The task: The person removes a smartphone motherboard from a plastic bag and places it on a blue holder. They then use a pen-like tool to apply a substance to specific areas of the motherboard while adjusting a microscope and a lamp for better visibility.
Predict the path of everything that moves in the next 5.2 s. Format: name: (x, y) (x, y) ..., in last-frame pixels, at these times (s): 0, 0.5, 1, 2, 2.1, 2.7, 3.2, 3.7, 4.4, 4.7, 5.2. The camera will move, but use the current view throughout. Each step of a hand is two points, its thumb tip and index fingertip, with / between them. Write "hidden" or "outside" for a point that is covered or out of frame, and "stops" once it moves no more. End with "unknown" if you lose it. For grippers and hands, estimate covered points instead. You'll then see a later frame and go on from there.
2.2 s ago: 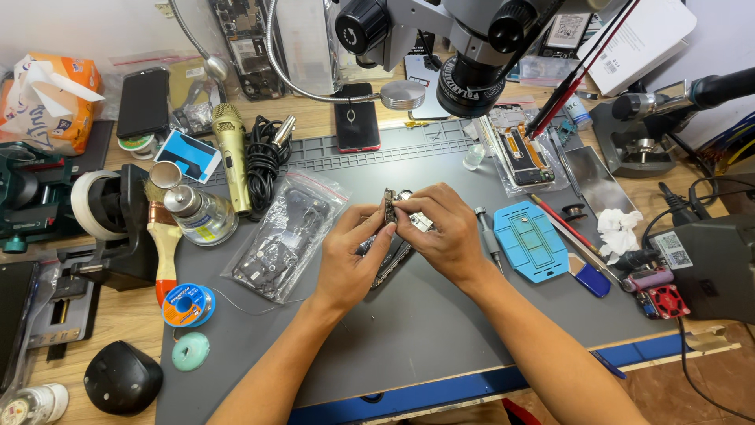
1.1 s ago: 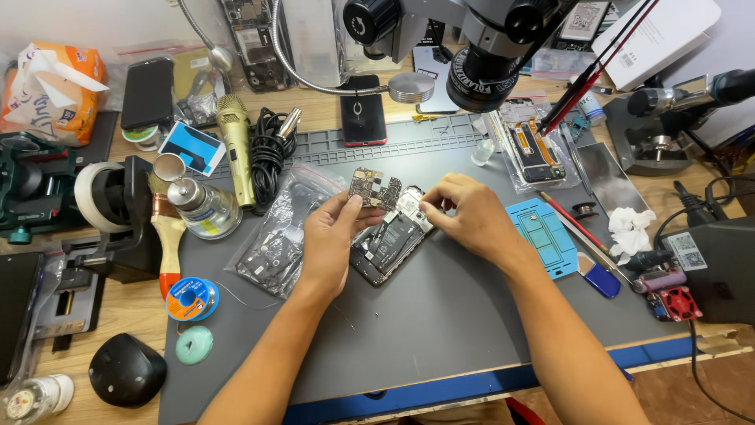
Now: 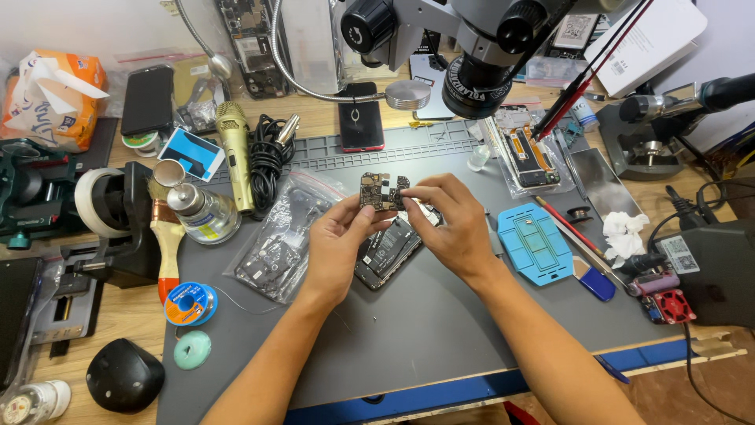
smartphone motherboard: (383, 191) (386, 197) (387, 201) (383, 199) (384, 198) (373, 195) (390, 203) (378, 210) (373, 200) (380, 202) (393, 188)
left hand: (371, 207)/(377, 194) (384, 211)/(384, 196) (387, 217)/(386, 205) (381, 211)/(385, 199) (383, 211)/(385, 200) (356, 206)/(363, 196) (372, 211)/(363, 182) (347, 207)/(396, 198) (367, 209)/(373, 187) (379, 211)/(377, 190) (357, 200)/(360, 191)
right hand: (406, 196)/(404, 189) (403, 204)/(401, 205) (399, 212)/(398, 212) (398, 211)/(399, 208) (398, 210)/(399, 207) (430, 209)/(433, 209) (412, 193)/(405, 196) (409, 202)/(407, 196) (395, 221)/(398, 193) (388, 220)/(391, 196) (399, 196)/(399, 205)

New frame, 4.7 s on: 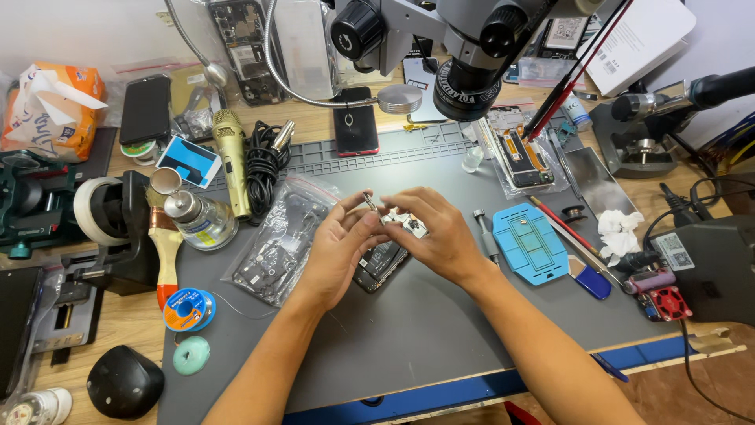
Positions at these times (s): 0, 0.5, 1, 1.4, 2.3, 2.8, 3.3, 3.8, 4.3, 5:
smartphone motherboard: (373, 205) (385, 191) (374, 202) (366, 206) (372, 199) (372, 198) (371, 203) (368, 206) (368, 207) (373, 201)
left hand: (372, 215)/(370, 193) (350, 204)/(353, 195) (358, 209)/(357, 203) (356, 212)/(356, 208) (348, 210)/(353, 203) (365, 212)/(354, 200) (351, 204)/(351, 200) (353, 210)/(353, 202) (352, 214)/(354, 207) (347, 210)/(348, 203)
right hand: (381, 223)/(383, 199) (391, 199)/(392, 208) (378, 219)/(380, 220) (372, 225)/(373, 224) (380, 215)/(380, 220) (379, 215)/(381, 219) (379, 215)/(381, 222) (373, 221)/(375, 225) (371, 223)/(373, 227) (384, 213)/(384, 216)

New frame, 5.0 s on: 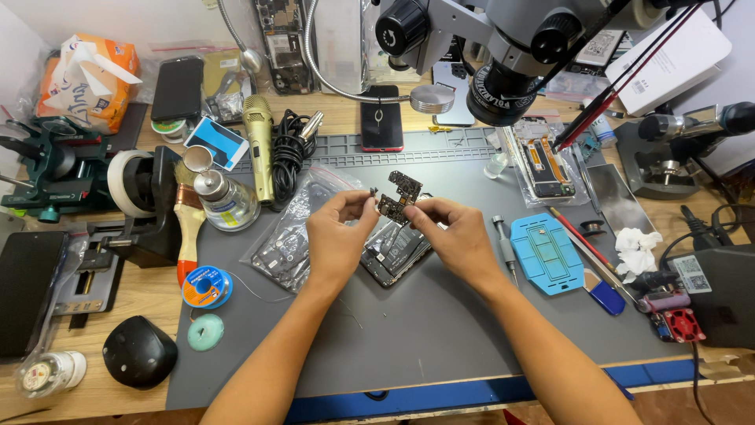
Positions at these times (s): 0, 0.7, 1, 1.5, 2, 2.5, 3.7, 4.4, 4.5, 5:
smartphone motherboard: (399, 197) (448, 169) (448, 170) (414, 187) (375, 174) (388, 192) (393, 205) (406, 216) (406, 217) (388, 204)
opened smartphone chassis: (396, 246) (396, 246) (396, 246) (396, 246) (400, 243) (413, 199) (415, 190) stops
blue octagonal board holder: (547, 253) (547, 253) (547, 253) (547, 253) (547, 253) (547, 253) (547, 253) (550, 253) (550, 257) (423, 290)
left hand: (371, 204)/(372, 197) (419, 225)/(421, 221) (419, 224)/(423, 221) (384, 195)/(394, 189) (355, 182)/(365, 181) (360, 181)/(375, 190) (372, 197)/(380, 193) (386, 212)/(390, 188) (385, 212)/(389, 187) (370, 198)/(375, 180)
right hand: (409, 210)/(407, 213) (456, 176)/(451, 183) (452, 177)/(448, 184) (424, 194)/(415, 205) (412, 273)/(416, 196) (412, 217)/(434, 170) (484, 217)/(505, 183) (532, 280)/(575, 248) (534, 285)/(577, 251) (425, 331)/(440, 277)

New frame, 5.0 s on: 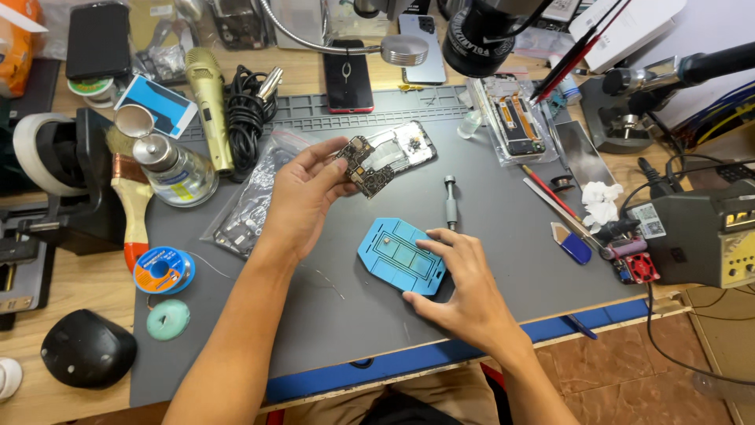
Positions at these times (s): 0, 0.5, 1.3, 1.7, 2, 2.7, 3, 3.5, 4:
smartphone motherboard: (365, 166) (342, 175) (342, 192) (388, 237) (387, 250) (395, 241) (395, 241) (395, 241) (398, 233)
gray precision screwdriver: (452, 207) (452, 207) (416, 211) (490, 191) stops
left hand: (343, 161)/(346, 142) (334, 163)/(346, 141) (340, 175)/(371, 158) (390, 219)/(397, 205) (390, 233)/(396, 225) (383, 282)/(382, 206) (382, 297)/(387, 207) (388, 274)/(387, 199) (378, 224)/(386, 195)
right hand: (408, 297)/(420, 241) (387, 240)/(389, 236) (418, 220)/(422, 207) (496, 195)/(496, 186) (452, 233)/(466, 200) (427, 280)/(425, 215) (426, 279)/(426, 214) (416, 295)/(422, 222) (416, 295)/(423, 223)

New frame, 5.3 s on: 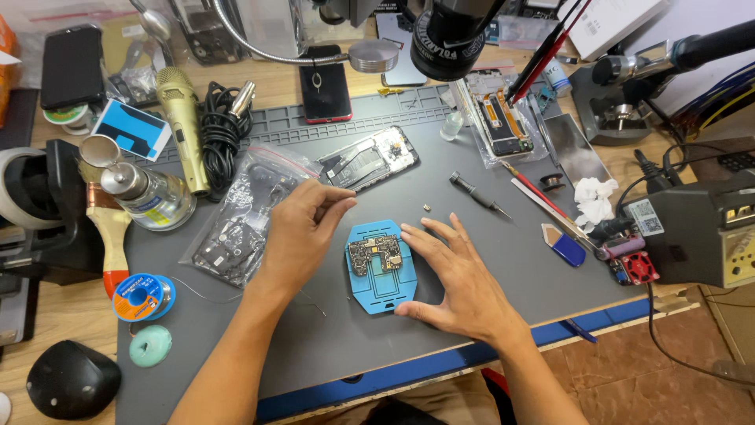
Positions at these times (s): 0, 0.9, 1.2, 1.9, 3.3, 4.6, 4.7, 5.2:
silver gooseneck lamp: (374, 56) (374, 58) (359, 136) (333, 157) (322, 166) stops
left hand: (352, 199)/(354, 196) (275, 60)/(294, 53) (273, 90)/(294, 90) (271, 90)/(297, 85) (296, 187)/(277, 233) (354, 218)/(362, 212) (362, 221)/(362, 223) (345, 218)/(326, 247)
right hand: (393, 314)/(402, 232) (398, 296)/(408, 229) (397, 291)/(408, 229) (392, 319)/(399, 233) (461, 245)/(480, 270) (452, 238)/(449, 233) (455, 242)/(454, 237) (469, 240)/(495, 292)

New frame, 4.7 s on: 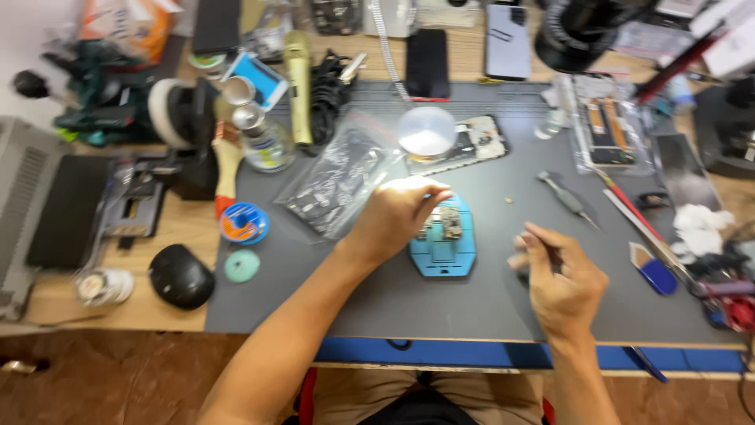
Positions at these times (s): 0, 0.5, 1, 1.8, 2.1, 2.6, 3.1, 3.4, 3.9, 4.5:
blue-lined drawer: (490, 354) (490, 354) (490, 354) (496, 346) (510, 381) (527, 400) (505, 400) (497, 377) (501, 350) (501, 350)
flux syringe with black plunger: hidden hidden hidden hidden (498, 378) outside (595, 365) (609, 319) (586, 208) (535, 151)
left hand: (443, 194)/(440, 197) (429, 187)/(405, 212) (418, 181)/(393, 205) (473, 366)/(467, 376) outside outside outside (490, 412)/outside (456, 269)/(457, 247) (442, 243)/(436, 202)
right hand: (530, 234)/(530, 229) (545, 235)/(564, 290) (565, 244)/(549, 269) (516, 367)/(523, 367) outside outside/(499, 424) (589, 387)/(611, 351) (599, 330)/(618, 308) (661, 187)/(583, 221) (621, 116)/(538, 170)

